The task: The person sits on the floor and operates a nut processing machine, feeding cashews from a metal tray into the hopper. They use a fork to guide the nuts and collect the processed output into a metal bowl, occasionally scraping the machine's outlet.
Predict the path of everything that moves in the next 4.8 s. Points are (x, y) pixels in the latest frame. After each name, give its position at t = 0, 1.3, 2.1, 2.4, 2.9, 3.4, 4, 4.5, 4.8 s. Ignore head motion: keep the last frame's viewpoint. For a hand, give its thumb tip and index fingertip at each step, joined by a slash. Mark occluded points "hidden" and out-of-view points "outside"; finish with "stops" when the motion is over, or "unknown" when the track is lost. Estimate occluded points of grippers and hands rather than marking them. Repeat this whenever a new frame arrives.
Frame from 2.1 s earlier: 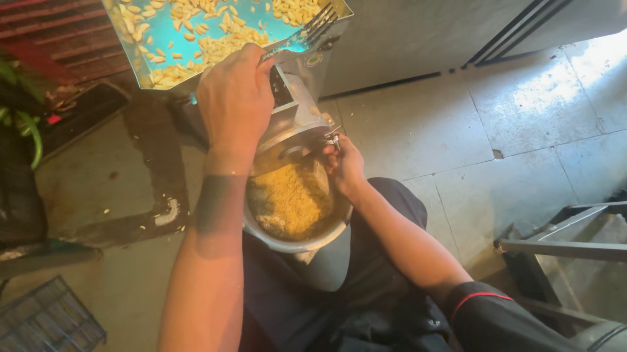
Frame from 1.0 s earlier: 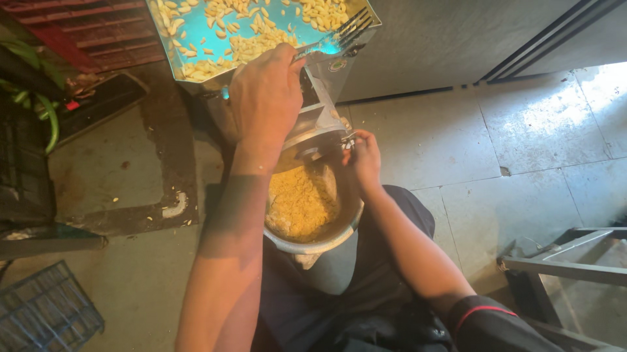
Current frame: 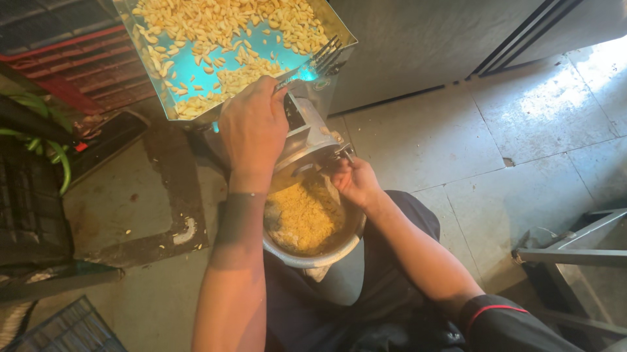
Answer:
metal fork: (297, 75) (302, 73) (300, 75) (299, 75) (299, 75) (299, 75) (307, 76) (308, 79) (297, 91)
right hand: (348, 149)/(339, 151) (348, 144)/(349, 135) (345, 150)/(348, 136) (356, 137)/(347, 131) (352, 141)/(346, 135) (354, 142)/(347, 136) (309, 203)/(295, 184) (321, 198)/(315, 192) (332, 238)/(327, 231)

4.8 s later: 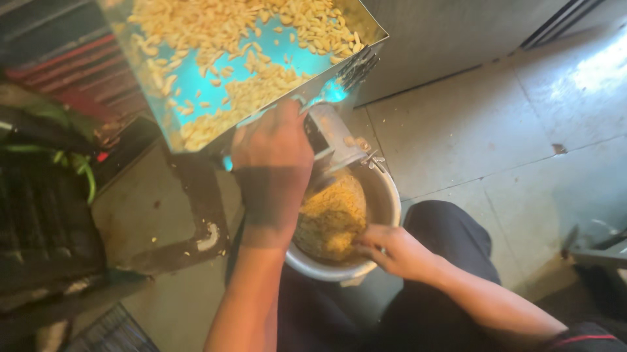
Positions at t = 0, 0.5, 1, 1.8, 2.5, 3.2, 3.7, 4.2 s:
metal fork: (316, 101) (321, 149) (379, 205) hidden hidden hidden hidden outside
rectangular metal tray of cashews: (235, 51) (235, 51) (235, 51) (256, 61) (270, 96) (283, 116) (254, 69) (254, 69)
handful of cashews: hidden hidden hidden hidden hidden hidden (233, 5) (240, 50)
left hand: (299, 116)/(295, 115) (304, 150)/(302, 149) (398, 220)/(418, 222) outside (196, 18)/(204, 49) (92, 29)/(98, 38) outside (225, 47)/(221, 51)
right hand: (361, 253)/(354, 244) outside/(412, 337) (450, 285)/(434, 242) (393, 111)/(402, 86) (388, 109)/(389, 82) (389, 100)/(390, 82) (283, 16)/outside (250, 43)/(245, 28)

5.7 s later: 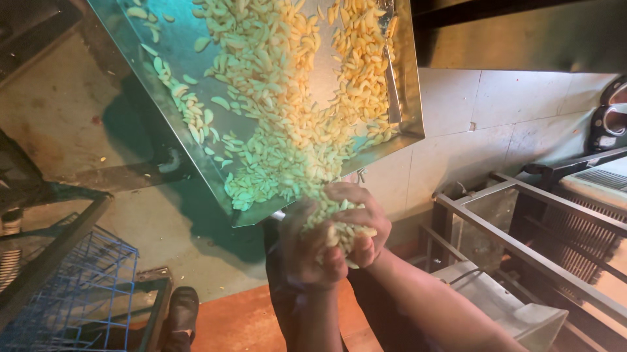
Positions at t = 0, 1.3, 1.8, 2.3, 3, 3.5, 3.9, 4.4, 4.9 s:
handful of cashews: hidden hidden hidden (286, 129) (332, 210) (328, 216) (322, 222) hidden hidden
left hand: (334, 249)/(323, 218) (305, 237)/(300, 215) (287, 174)/(270, 146) (281, 139)/(273, 117) (322, 229)/(324, 211) (326, 240)/(326, 226) (319, 249)/(298, 217) (217, 175)/(223, 133) (297, 187)/(269, 168)
right hand: (363, 240)/(338, 215) (343, 235)/(327, 230) (295, 166)/(302, 142) (296, 124)/(287, 109) (357, 219)/(339, 211) (369, 226)/(350, 221) (339, 205)/(334, 198) (257, 134)/(249, 117) (339, 171)/(346, 125)

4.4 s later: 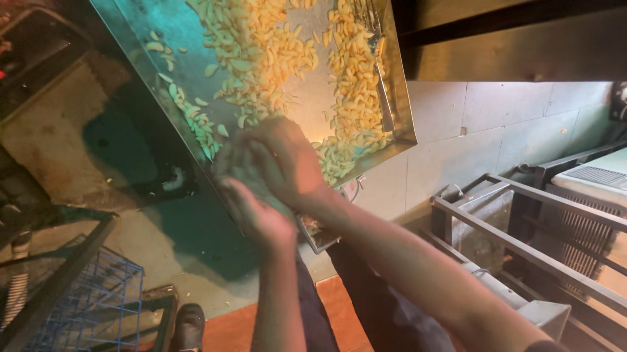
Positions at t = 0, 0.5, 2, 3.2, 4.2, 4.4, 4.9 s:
handful of cashews: hidden hidden (317, 105) (338, 221) (331, 214) (327, 206) (330, 213)
left hand: (227, 187)/(229, 149) (301, 196)/(274, 180) (287, 92)/(303, 85) (339, 219)/(337, 213) (323, 227)/(327, 226) (326, 233)/(329, 232) (325, 238)/(311, 230)
right hand: (262, 148)/(254, 133) (339, 179)/(343, 135) (324, 81)/(318, 75) (356, 216)/(340, 206) (362, 214)/(346, 210) (358, 206)/(353, 199) (365, 231)/(360, 227)

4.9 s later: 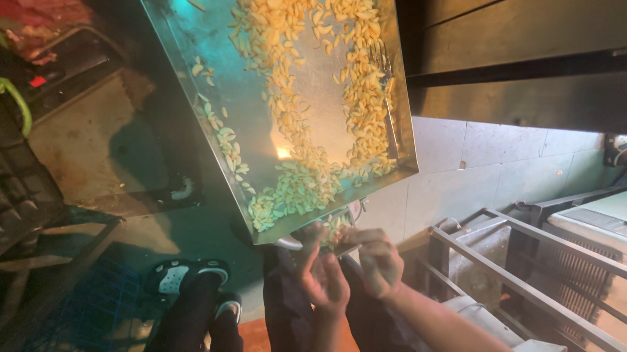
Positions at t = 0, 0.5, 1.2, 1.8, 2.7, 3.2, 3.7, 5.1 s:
rectangular metal tray of cashews: (288, 100) (288, 100) (288, 100) (279, 91) (293, 94) (295, 94) (281, 85) (293, 93)
handful of cashews: hidden hidden hidden hidden hidden (310, 38) (308, 167) (350, 227)
left hand: (328, 255)/(316, 246) (320, 239)/(321, 217) (320, 229)/(322, 220) (347, 228)/(345, 206) (318, 173)/(306, 140) (298, 38)/(296, 19) (285, 170)/(277, 147) (350, 218)/(353, 210)
right hand: (366, 251)/(362, 247) (345, 216)/(348, 203) (362, 217)/(372, 217) (371, 158)/(380, 132) (389, 131)/(389, 117) (376, 118)/(366, 103) (386, 137)/(381, 115) (370, 211)/(346, 211)

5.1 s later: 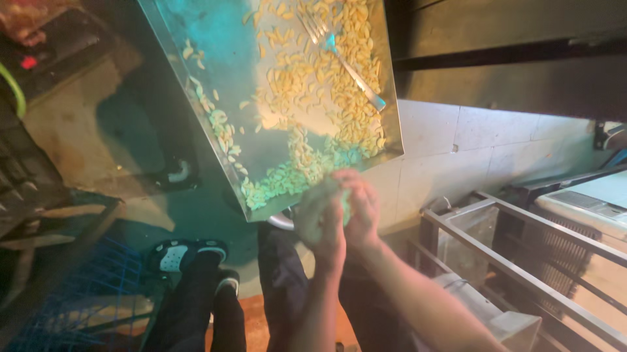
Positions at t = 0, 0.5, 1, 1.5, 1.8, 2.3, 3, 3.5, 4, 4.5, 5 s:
rectangular metal tray of cashews: (279, 83) (279, 83) (279, 83) (279, 83) (279, 83) (279, 83) (290, 72) (284, 64) (294, 69) (293, 53) (297, 39)
handful of cashews: (338, 205) (330, 219) (316, 209) hidden hidden hidden hidden hidden hidden hidden hidden
left hand: (338, 196)/(341, 189) (327, 227)/(327, 224) (323, 235)/(323, 235) (305, 247)/(282, 217) (284, 249)/(267, 210) (275, 213)/(259, 177) outside outside outside outside outside
right hand: (357, 190)/(336, 190) (345, 214)/(329, 215) (355, 218)/(334, 217) (305, 220)/(309, 198) (289, 238)/(300, 194) (291, 229)/(297, 189) (315, 239)/(314, 206) (301, 238)/(300, 207) (277, 228)/(286, 188) (278, 221)/(283, 185) (330, 138)/(341, 126)

